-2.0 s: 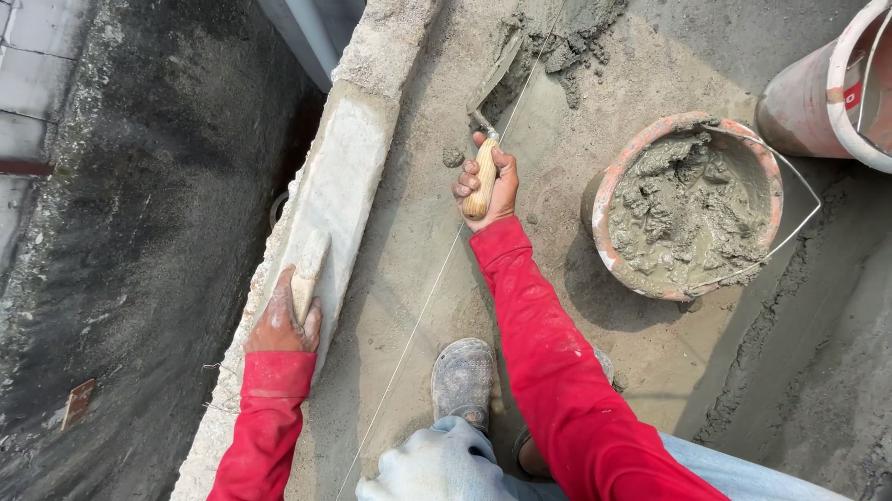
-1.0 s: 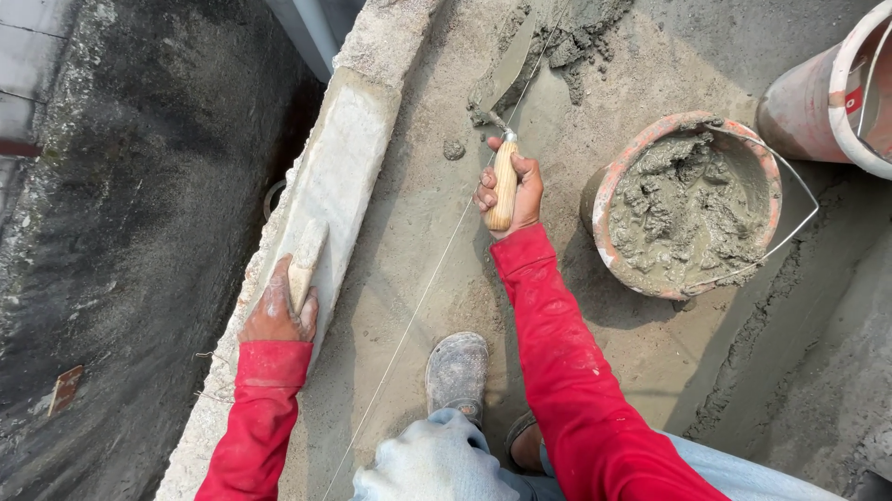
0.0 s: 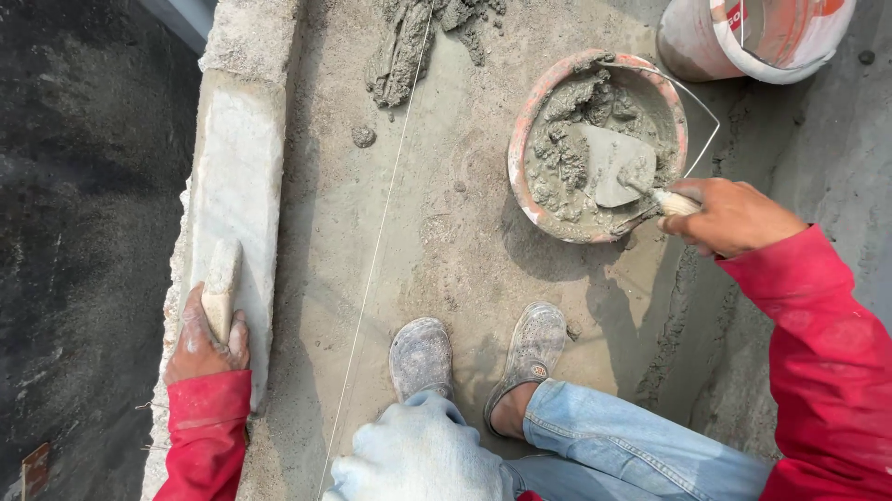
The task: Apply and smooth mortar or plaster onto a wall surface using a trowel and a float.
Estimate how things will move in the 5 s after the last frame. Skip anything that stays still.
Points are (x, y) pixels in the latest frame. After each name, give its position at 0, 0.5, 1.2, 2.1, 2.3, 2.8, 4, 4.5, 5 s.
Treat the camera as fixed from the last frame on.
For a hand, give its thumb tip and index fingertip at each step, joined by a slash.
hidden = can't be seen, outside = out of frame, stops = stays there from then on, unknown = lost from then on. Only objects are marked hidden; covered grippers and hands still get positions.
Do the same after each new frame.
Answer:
steel trowel with wooden handle: (630, 177) (669, 186) (479, 98) (460, 87) (464, 87) (470, 36) (434, 150) (658, 158) (605, 182)
long white plastering float: (231, 237) (234, 231) (253, 234) (246, 235) (250, 235) (253, 238) (257, 233) (242, 229) (242, 228)
left hand: (240, 313)/(193, 281) (240, 309)/(195, 278) (261, 310)/(216, 282) (257, 314)/(211, 283) (257, 314)/(213, 284) (263, 315)/(218, 283) (260, 311)/(217, 280) (251, 308)/(207, 276) (249, 306)/(205, 274)
right hand: (661, 227)/(668, 212) (692, 246)/(678, 227) (437, 149)/(459, 124) (426, 148)/(462, 114) (428, 144)/(461, 113) (461, 75)/(460, 68) (445, 182)/(448, 181) (696, 208)/(708, 185) (602, 211)/(598, 210)

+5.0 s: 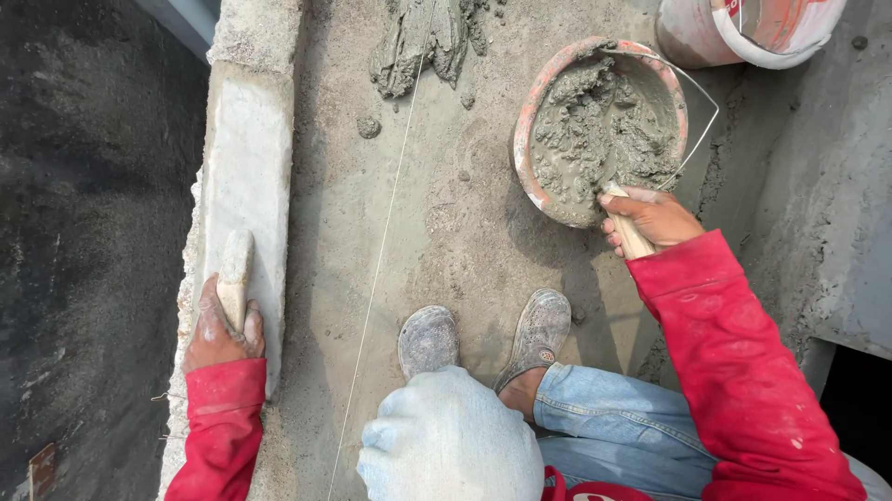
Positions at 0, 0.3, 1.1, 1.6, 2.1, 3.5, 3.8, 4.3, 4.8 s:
steel trowel with wooden handle: (608, 174) (625, 185) (462, 143) (478, 135) (453, 137) (460, 26) (460, 0) (470, 156) (656, 158)
long white plastering float: (245, 225) (247, 228) (267, 226) (265, 230) (262, 232) (256, 221) (251, 219) (254, 223) (255, 229)
left hand: (253, 304)/(209, 272) (255, 307)/(212, 275) (276, 303)/(233, 273) (273, 307)/(229, 277) (270, 310)/(227, 281) (269, 313)/(226, 285) (266, 312)/(221, 284) (263, 308)/(220, 278) (264, 305)/(221, 275)
right hand: (605, 202)/(600, 202) (628, 226)/(618, 216) (427, 195)/(457, 173) (424, 177)/(455, 161) (411, 181)/(443, 164) (485, 57)/(501, 30) (505, 25)/(491, 16) (536, 204)/(538, 188) (668, 196)/(678, 179)

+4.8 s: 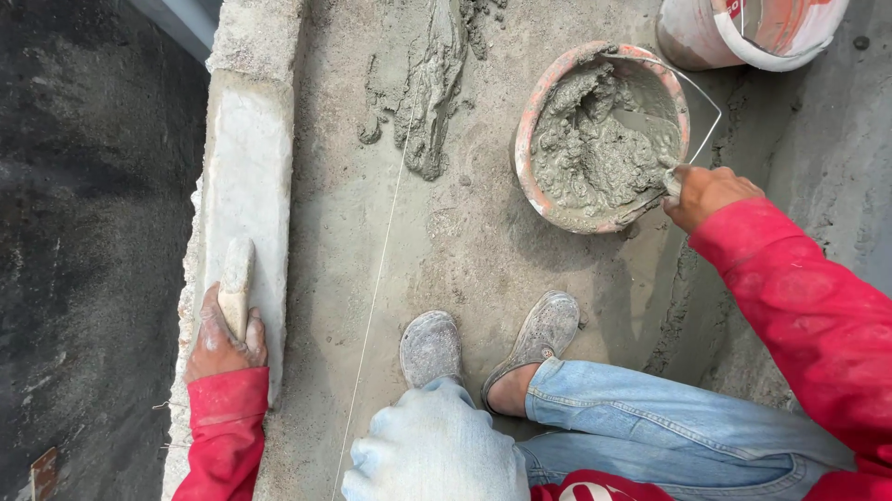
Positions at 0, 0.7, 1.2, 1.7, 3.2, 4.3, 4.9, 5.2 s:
steel trowel with wooden handle: (658, 160) (607, 188) (664, 177) (391, 187) (428, 224) (419, 99) (434, 142) (419, 193)
long white plastering float: (244, 234) (246, 230) (248, 226) (257, 229) (255, 227) (258, 223) (258, 221) (254, 216)
left hand: (254, 312)/(210, 282) (255, 306)/(211, 277) (260, 306)/(215, 276) (267, 305)/(222, 275) (266, 310)/(219, 280) (274, 310)/(232, 281) stops
right hand: (670, 199)/(680, 181) (608, 220)/(604, 218) (647, 241)/(648, 219) (395, 229)/(391, 219) (446, 286)/(462, 266) (443, 116)/(463, 101) (454, 138)/(468, 128) (443, 200)/(455, 179)

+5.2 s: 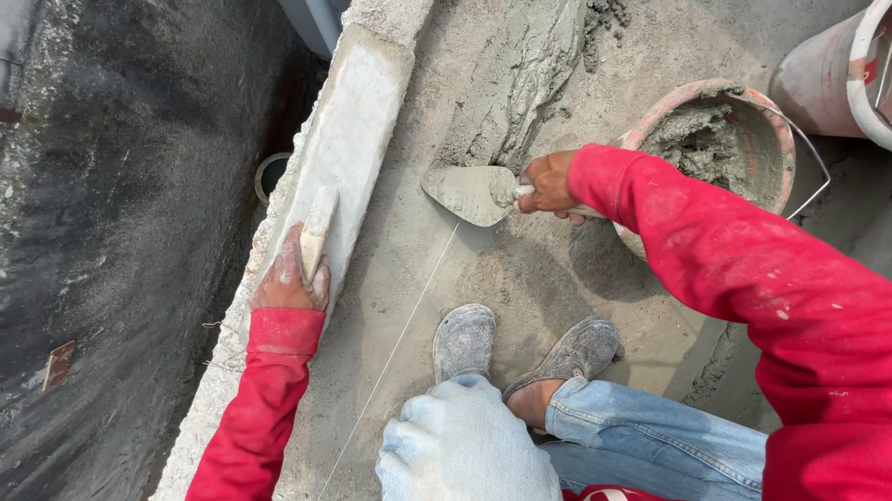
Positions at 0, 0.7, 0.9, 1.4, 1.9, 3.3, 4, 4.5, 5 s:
steel trowel with wooden handle: (495, 195) (556, 103) (528, 129) (476, 238) (784, 145) (527, 257) (473, 225) (479, 240) (510, 143)
long white plastering float: (336, 174) (334, 179) (334, 178) (336, 180) (322, 172) (294, 186) (301, 179) (307, 170) (306, 179)
left hand: (327, 264)/(295, 223) (327, 267)/(294, 226) (326, 266)/(294, 225) (324, 262)/(293, 222) (315, 251)/(285, 213) (293, 261)/(256, 224) (295, 258)/(259, 218) (297, 251)/(261, 212) (297, 257)/(262, 220)
right hand: (520, 206)/(530, 191) (550, 145)/(564, 146) (529, 162)/(533, 162) (509, 289)/(521, 267) (805, 192)/(813, 180) (551, 302)/(537, 290) (477, 256)/(463, 263) (515, 274)/(525, 272) (515, 181)/(524, 179)

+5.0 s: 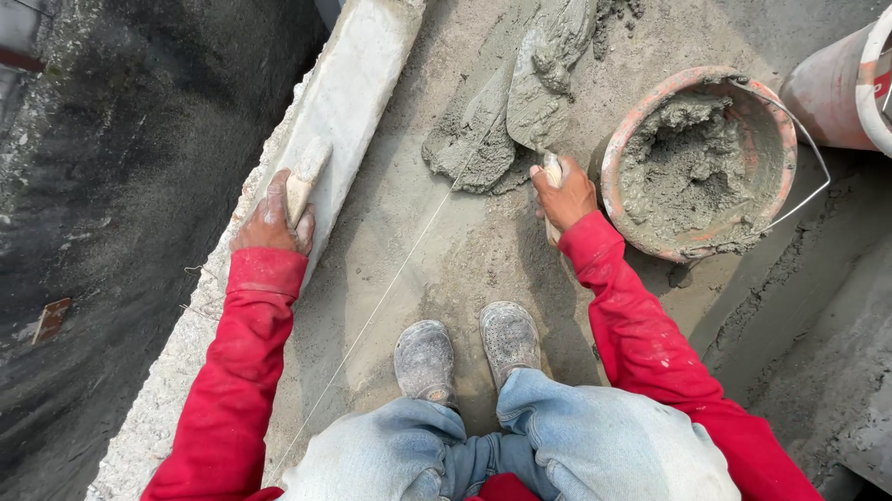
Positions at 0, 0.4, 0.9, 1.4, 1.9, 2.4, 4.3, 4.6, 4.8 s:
steel trowel with wooden handle: (537, 128) (554, 160) (816, 211) (854, 339) (751, 271) (693, 309) (386, 214) (437, 239) (401, 294)
long white plastering float: (332, 136) (346, 128) (343, 131) (345, 143) (357, 148) (357, 162) hidden outside hidden
orange mortar bucket with wire handle: (697, 164) (697, 164) (683, 171) (673, 267) stops
right hand: (536, 166)/(545, 167) (560, 183)/(558, 182) (749, 230)/(756, 222) (790, 354)/(801, 354) (762, 305)/(768, 301) (695, 337)/(704, 328) (444, 219)/(429, 202) (470, 269)/(489, 257) (446, 316)/(453, 293)

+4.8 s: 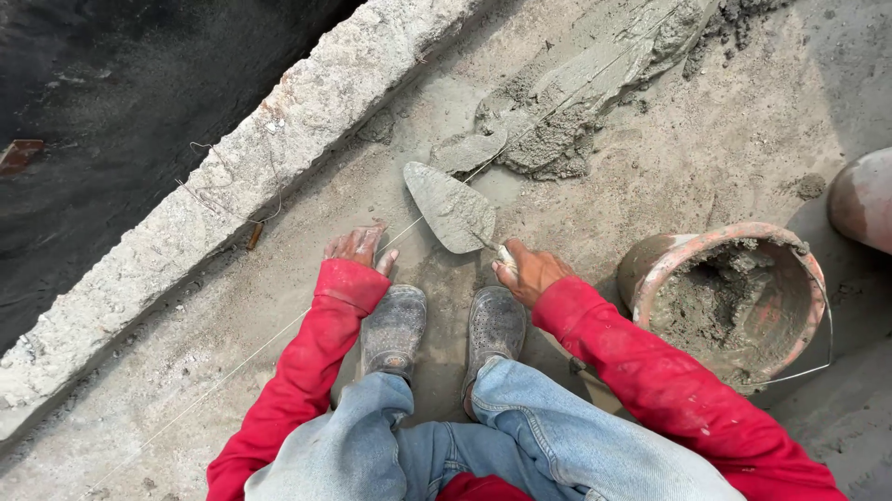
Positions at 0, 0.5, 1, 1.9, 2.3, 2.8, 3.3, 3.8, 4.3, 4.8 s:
steel trowel with wooden handle: (467, 223) (624, 79) outside (756, 10) (794, 31) (795, 219) (747, 360) (848, 351) (758, 317) (715, 354)
left hand: (397, 255)/(383, 222) (402, 245)/(393, 221) (398, 235)/(395, 214) (404, 221)/(402, 203) (402, 219)/(402, 202) (398, 218)/(398, 198) (411, 229)/(408, 201) (429, 219)/(428, 189) (454, 221)/(455, 192) (459, 226)/(462, 196)
right hand: (504, 262)/(517, 244) (649, 136)/(665, 122) (801, 48)/(829, 41) (765, 64)/(781, 61) (795, 76)/(819, 70) (790, 294)/(808, 285) (740, 405)/(768, 391) (819, 392)/(853, 388) (741, 372)/(765, 364) (712, 388)/(716, 381)

